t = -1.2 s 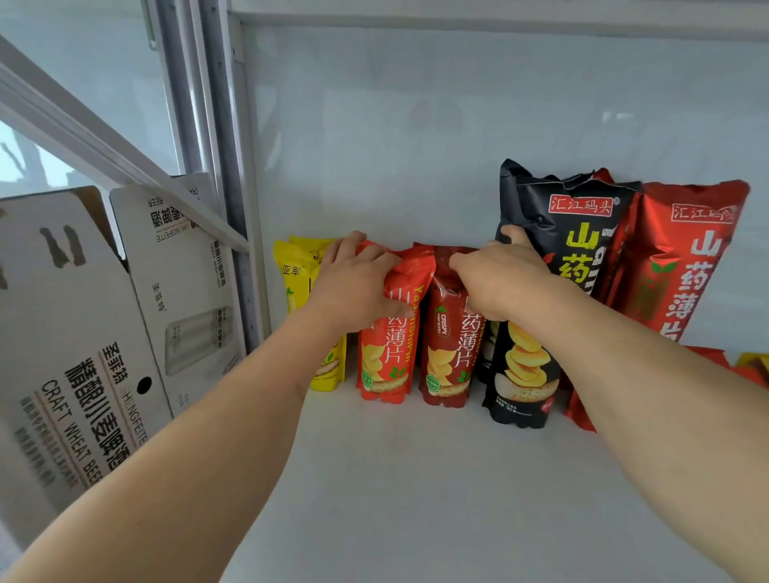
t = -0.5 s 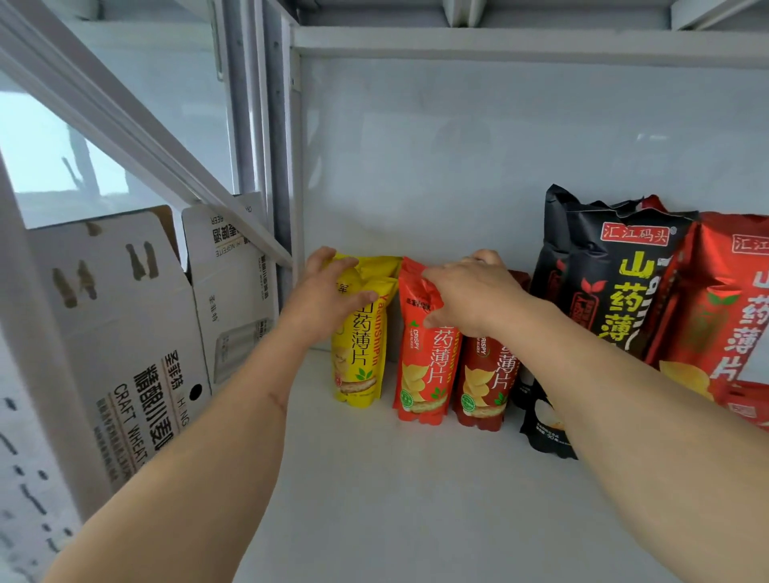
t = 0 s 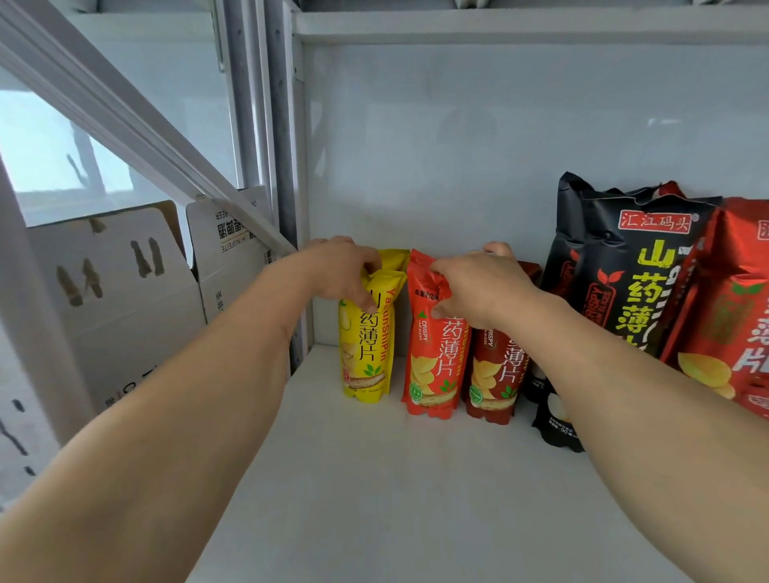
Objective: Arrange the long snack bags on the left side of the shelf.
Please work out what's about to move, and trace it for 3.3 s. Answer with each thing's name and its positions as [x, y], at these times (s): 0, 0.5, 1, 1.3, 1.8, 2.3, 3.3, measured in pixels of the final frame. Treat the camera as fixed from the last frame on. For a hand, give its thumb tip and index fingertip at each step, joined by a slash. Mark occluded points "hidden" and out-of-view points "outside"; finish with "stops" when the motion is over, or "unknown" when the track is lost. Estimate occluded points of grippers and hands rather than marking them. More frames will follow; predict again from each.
left hand: [378, 310]/[376, 267] [378, 312]/[383, 275] [372, 319]/[303, 284] [383, 341]/[329, 302] [381, 349]/[355, 317] [377, 361]/[350, 328] [378, 356]/[333, 326]
right hand: [425, 307]/[433, 272] [416, 312]/[427, 266] [415, 368]/[467, 334] [406, 380]/[464, 367] [422, 386]/[467, 379] [467, 374]/[528, 376] [479, 408]/[527, 398]

